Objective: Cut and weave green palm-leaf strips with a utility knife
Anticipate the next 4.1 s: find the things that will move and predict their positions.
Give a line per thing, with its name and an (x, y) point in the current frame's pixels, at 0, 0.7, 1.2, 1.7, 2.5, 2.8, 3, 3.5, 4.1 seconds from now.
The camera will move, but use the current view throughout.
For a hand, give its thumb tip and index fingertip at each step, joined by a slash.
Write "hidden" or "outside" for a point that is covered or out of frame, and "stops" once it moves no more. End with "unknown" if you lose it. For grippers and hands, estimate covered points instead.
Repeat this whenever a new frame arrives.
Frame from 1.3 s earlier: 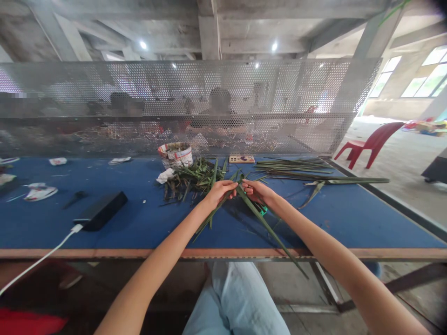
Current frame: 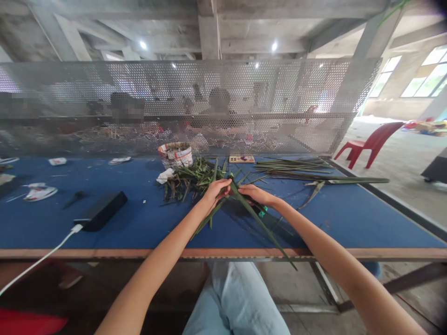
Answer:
left hand: (233, 180)/(230, 187) (234, 181)/(231, 186) (237, 182)/(234, 187) (238, 183)/(234, 188) (237, 185)/(235, 188) (238, 188)/(239, 190) (239, 189)/(240, 191) (244, 191)/(241, 195) (242, 190)/(238, 198)
right hand: (237, 190)/(238, 198) (238, 189)/(232, 178) (239, 187)/(233, 181) (239, 188)/(233, 182) (241, 187)/(236, 184) (239, 186)/(240, 184) (238, 187)/(240, 186) (239, 189)/(243, 190) (234, 194)/(230, 183)

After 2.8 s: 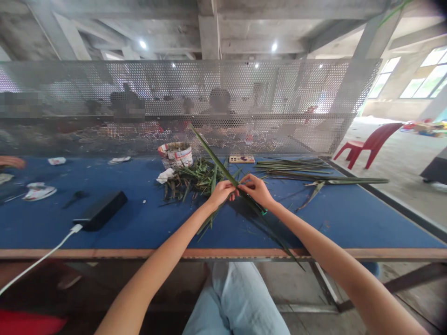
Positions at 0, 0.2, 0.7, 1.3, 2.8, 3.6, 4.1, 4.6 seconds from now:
right hand: (239, 186)/(241, 184) (238, 187)/(240, 186) (239, 189)/(243, 190) (234, 194)/(230, 183) (241, 181)/(246, 188) (240, 183)/(244, 191) stops

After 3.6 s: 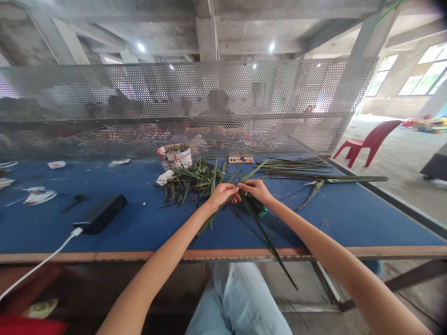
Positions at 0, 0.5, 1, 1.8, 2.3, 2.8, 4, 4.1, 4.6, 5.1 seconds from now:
left hand: (243, 188)/(241, 194) (241, 188)/(239, 196) (239, 188)/(239, 196) (240, 191)/(239, 197) (240, 192)/(239, 197) (241, 188)/(237, 196) (231, 180)/(229, 187) (230, 179)/(227, 185) (240, 186)/(236, 191) (239, 186)/(238, 193)
right hand: (239, 184)/(244, 192) (239, 185)/(245, 192) (239, 185)/(245, 192) (239, 184)/(246, 191) (239, 184)/(246, 191) (250, 175)/(249, 178) (253, 175)/(250, 171) (252, 176)/(250, 174) (243, 178)/(242, 181) (240, 181)/(241, 187)

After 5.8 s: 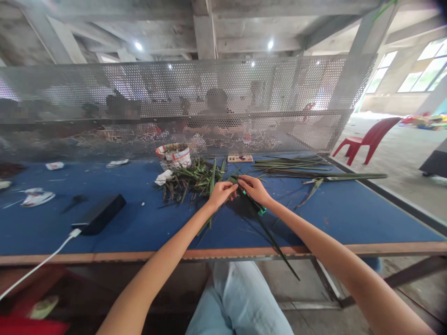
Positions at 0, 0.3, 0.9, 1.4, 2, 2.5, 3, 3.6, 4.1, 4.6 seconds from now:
left hand: (239, 185)/(236, 194) (234, 181)/(232, 189) (231, 179)/(229, 186) (234, 182)/(232, 189) (232, 181)/(231, 184) (235, 181)/(233, 180) (236, 189)/(237, 183) (237, 188)/(236, 187) (231, 178)/(230, 186) (236, 181)/(235, 186)
right hand: (238, 181)/(235, 179) (237, 185)/(232, 180) (235, 186)/(234, 187) (235, 191)/(242, 194) (238, 182)/(244, 193) (237, 186)/(236, 187) (236, 186)/(236, 185) (238, 184)/(242, 189) (238, 185)/(233, 186) (237, 185)/(236, 185)

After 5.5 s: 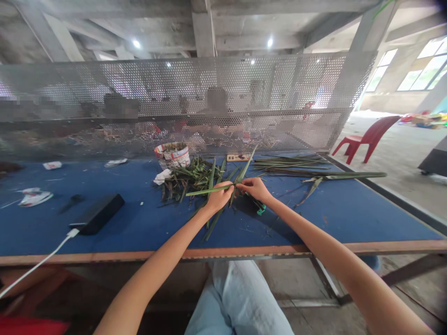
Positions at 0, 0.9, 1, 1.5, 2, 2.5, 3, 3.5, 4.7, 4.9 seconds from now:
left hand: (236, 187)/(235, 190) (236, 184)/(236, 187) (236, 185)/(236, 187) (232, 183)/(236, 186) (235, 185)/(234, 185) (240, 189)/(238, 189) (237, 184)/(235, 187) (230, 178)/(228, 183) (240, 185)/(239, 188) (237, 183)/(236, 186)
right hand: (236, 185)/(242, 192) (236, 183)/(239, 189) (235, 183)/(238, 189) (238, 181)/(237, 187) (237, 179)/(236, 187) (240, 176)/(236, 184) (248, 169)/(247, 173) (244, 181)/(250, 184) (238, 180)/(242, 185) (238, 185)/(235, 184)

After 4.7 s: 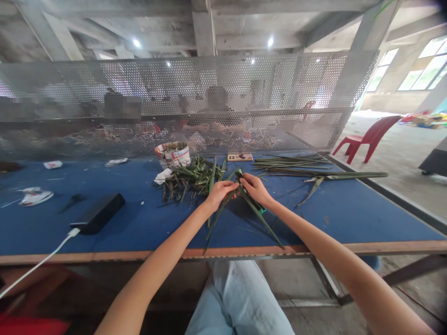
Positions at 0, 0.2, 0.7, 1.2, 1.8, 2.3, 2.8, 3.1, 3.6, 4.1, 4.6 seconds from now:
partly woven green palm leaf: (240, 185) (237, 184) (228, 182) (232, 184) (232, 183) (234, 185) (235, 185) (236, 186) (238, 186) (237, 185) (235, 189)
left hand: (241, 185)/(240, 188) (238, 182)/(237, 186) (228, 176)/(227, 181) (234, 179)/(233, 183) (232, 180)/(232, 182) (235, 182)/(233, 185) (236, 187)/(236, 189) (236, 187)/(237, 190) (241, 188)/(239, 187) (239, 185)/(237, 193) (238, 193)/(237, 193)
right hand: (239, 180)/(243, 185) (239, 185)/(236, 184) (236, 191)/(230, 192) (238, 188)/(230, 179) (237, 189)/(230, 178) (240, 184)/(235, 185) (238, 184)/(237, 184) (236, 185)/(237, 182) (239, 185)/(239, 187) (238, 181)/(237, 183) (230, 195)/(235, 192)

